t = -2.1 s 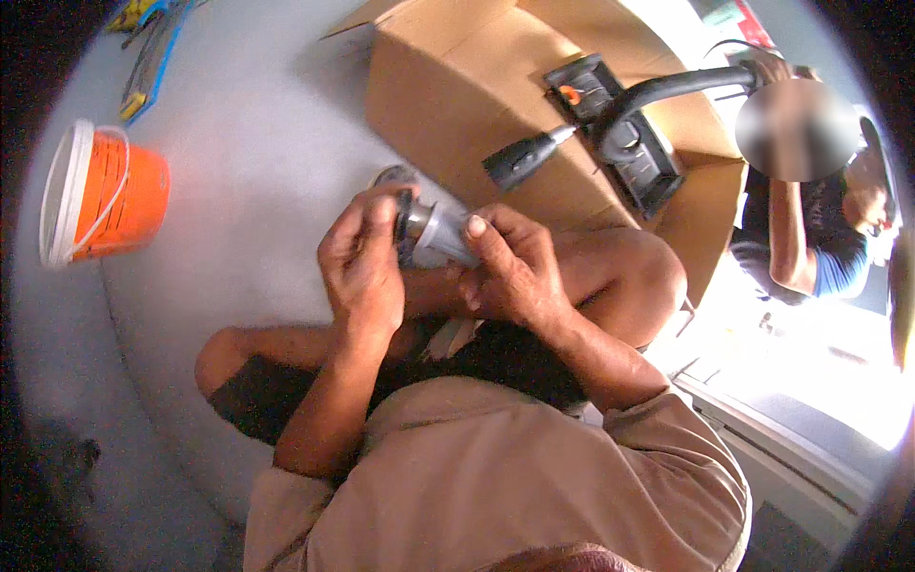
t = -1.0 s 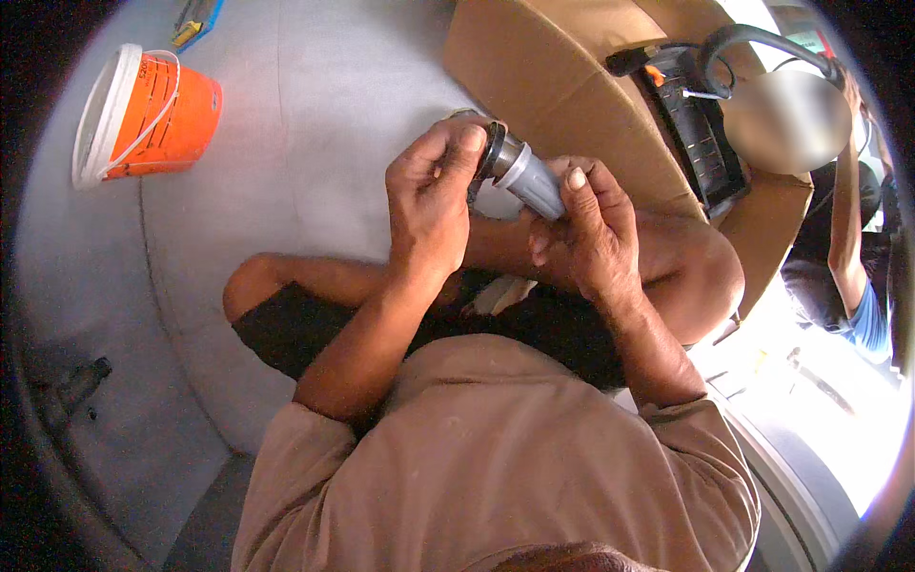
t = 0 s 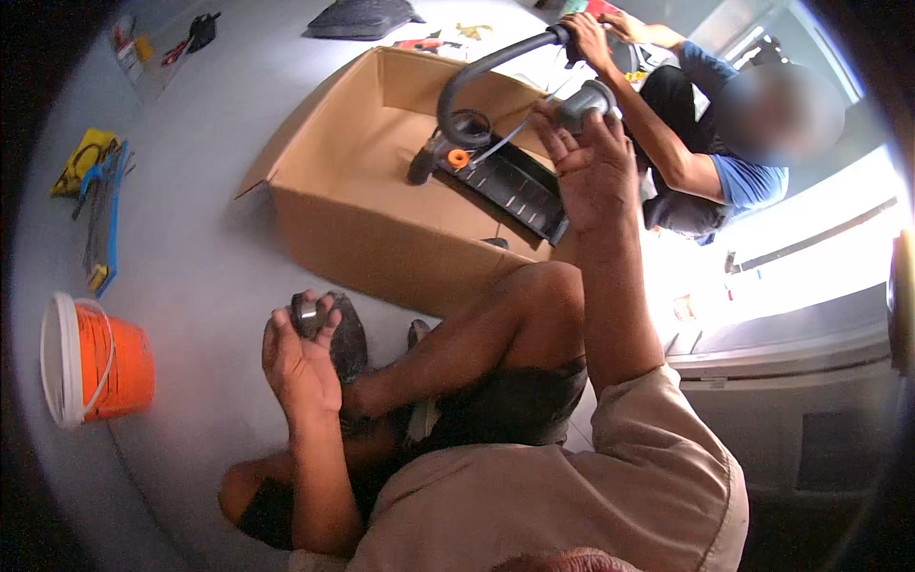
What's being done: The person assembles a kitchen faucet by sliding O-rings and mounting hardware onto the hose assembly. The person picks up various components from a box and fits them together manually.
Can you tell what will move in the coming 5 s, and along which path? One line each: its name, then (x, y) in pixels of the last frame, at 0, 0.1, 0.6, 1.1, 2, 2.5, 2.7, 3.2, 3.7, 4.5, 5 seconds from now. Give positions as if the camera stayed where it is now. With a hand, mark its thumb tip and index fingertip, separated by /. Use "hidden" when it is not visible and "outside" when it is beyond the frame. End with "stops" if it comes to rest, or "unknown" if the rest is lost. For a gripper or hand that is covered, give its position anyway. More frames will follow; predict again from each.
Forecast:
gray plastic mounting nut: (585, 104) (584, 112) (388, 295) (373, 315) (360, 325) (357, 330) (368, 337) (351, 329) (346, 337) (324, 343) (290, 354)
threaded metal tube: (310, 313) (317, 317) (327, 305) (337, 319) (327, 325) (324, 329) (334, 333) (320, 324) (320, 326) (272, 331) (249, 349)
black washer ring: (297, 315) (306, 318) (315, 309) (325, 317) (317, 324) (315, 327) (324, 330) (313, 324) (313, 326) (285, 334) (256, 352)
left hand: (276, 315)/(296, 304) (280, 316)/(300, 304) (286, 304)/(312, 299) (301, 308)/(323, 298) (298, 312)/(319, 301) (301, 313)/(315, 305) (309, 314)/(323, 308) (300, 309)/(318, 304) (296, 311)/(317, 303) (233, 329)/(261, 304) (213, 335)/(245, 330)
right hand: (598, 118)/(587, 99) (596, 123)/(579, 108) (396, 317)/(389, 276) (376, 336)/(373, 300) (368, 323)/(363, 315) (367, 312)/(363, 310) (368, 312)/(359, 331) (360, 328)/(359, 311) (363, 334)/(349, 322) (322, 360)/(322, 314) (294, 351)/(298, 343)

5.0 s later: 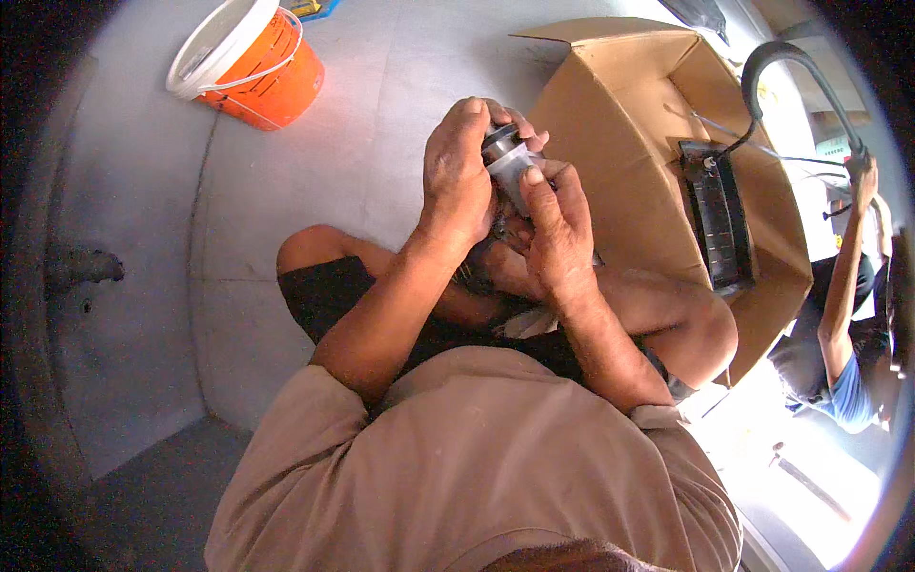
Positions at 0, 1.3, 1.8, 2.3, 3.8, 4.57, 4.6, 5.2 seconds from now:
gray plastic mounting nut: (515, 174) (512, 167) (515, 171) (514, 187) (505, 228) (547, 203) (544, 202) (533, 203)
threaded metal tube: (497, 137) (490, 115) (489, 126) (496, 140) (466, 203) (510, 185) (508, 184) hidden
black washer ring: (502, 144) (501, 132) (506, 135) (506, 157) (476, 211) (518, 190) (517, 189) (509, 190)
left hand: (479, 99)/(506, 122) (474, 106)/(495, 93) (492, 136)/(505, 91) (458, 113)/(519, 105) (458, 177)/(462, 193) (506, 156)/(510, 183) (506, 156)/(508, 186) (499, 157)/(496, 192)
right hand: (529, 174)/(523, 174) (540, 146)/(513, 159) (532, 164)/(520, 157) (495, 205)/(532, 174) (496, 246)/(515, 225) (535, 213)/(558, 182) (536, 213)/(551, 192) (524, 220)/(537, 192)

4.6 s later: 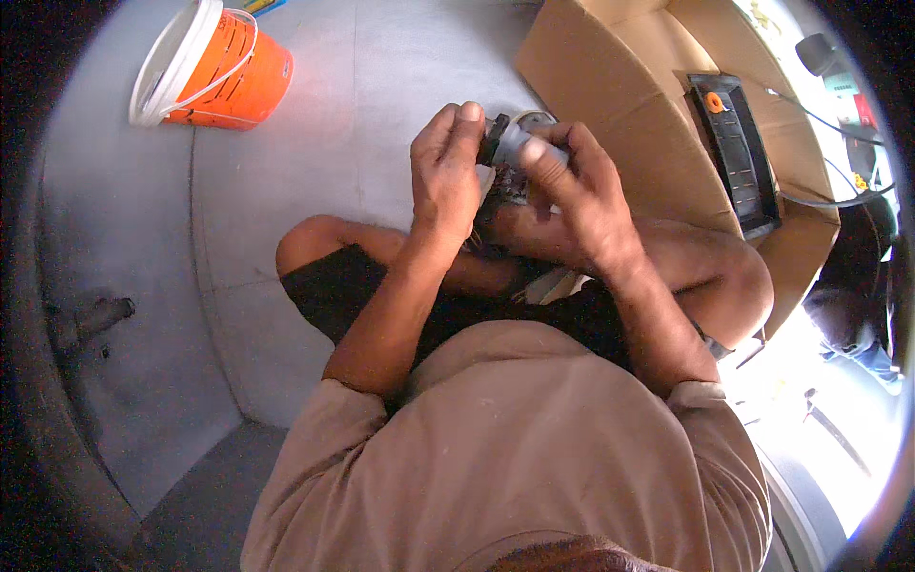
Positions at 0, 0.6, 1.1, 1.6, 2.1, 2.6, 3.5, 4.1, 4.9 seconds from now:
gray plastic mounting nut: (528, 152) (516, 154) (511, 146) (516, 153) (506, 152) (513, 157) (494, 165) (528, 165) (539, 208)
threaded metal tube: (482, 136) hidden hidden hidden hidden (474, 145) (461, 140) (471, 134) (493, 181)
black washer ring: (493, 140) (485, 142) (484, 141) (479, 143) (475, 145) (481, 148) (469, 144) (470, 134) (493, 204)
left hand: (473, 104)/(482, 138) (465, 106)/(470, 148) (463, 106)/(474, 146) (459, 106)/(471, 145) (455, 112)/(466, 151) (459, 110)/(460, 152) (446, 106)/(448, 148) (429, 115)/(472, 117) (496, 174)/(500, 161)
right hand: (519, 167)/(535, 138) (508, 175)/(520, 139) (511, 181)/(516, 133) (514, 178)/(516, 130) (507, 175)/(516, 142) (508, 177)/(514, 136) (503, 194)/(500, 144) (553, 151)/(527, 143) (514, 200)/(508, 179)

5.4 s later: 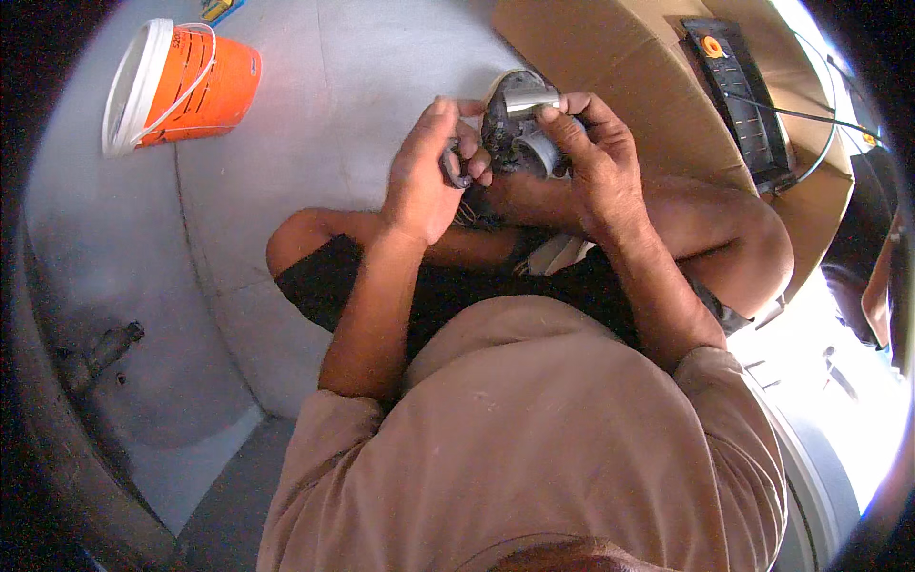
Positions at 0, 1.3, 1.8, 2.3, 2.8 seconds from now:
gray plastic mounting nut: (545, 152) (541, 124) (548, 137) (543, 129) (549, 121)
threaded metal tube: (530, 102) (489, 115) (500, 124) (493, 119) (496, 114)
black washer ring: (453, 163) (427, 141) (442, 138) (436, 135) (438, 131)
left hand: (454, 111)/(484, 111) (480, 121)/(478, 98) (494, 129)/(493, 101) (489, 125)/(484, 101) (486, 118)/(485, 102)
right hand: (546, 113)/(544, 112) (569, 114)/(548, 102) (573, 108)/(549, 106) (552, 126)/(535, 121) (547, 125)/(542, 108)

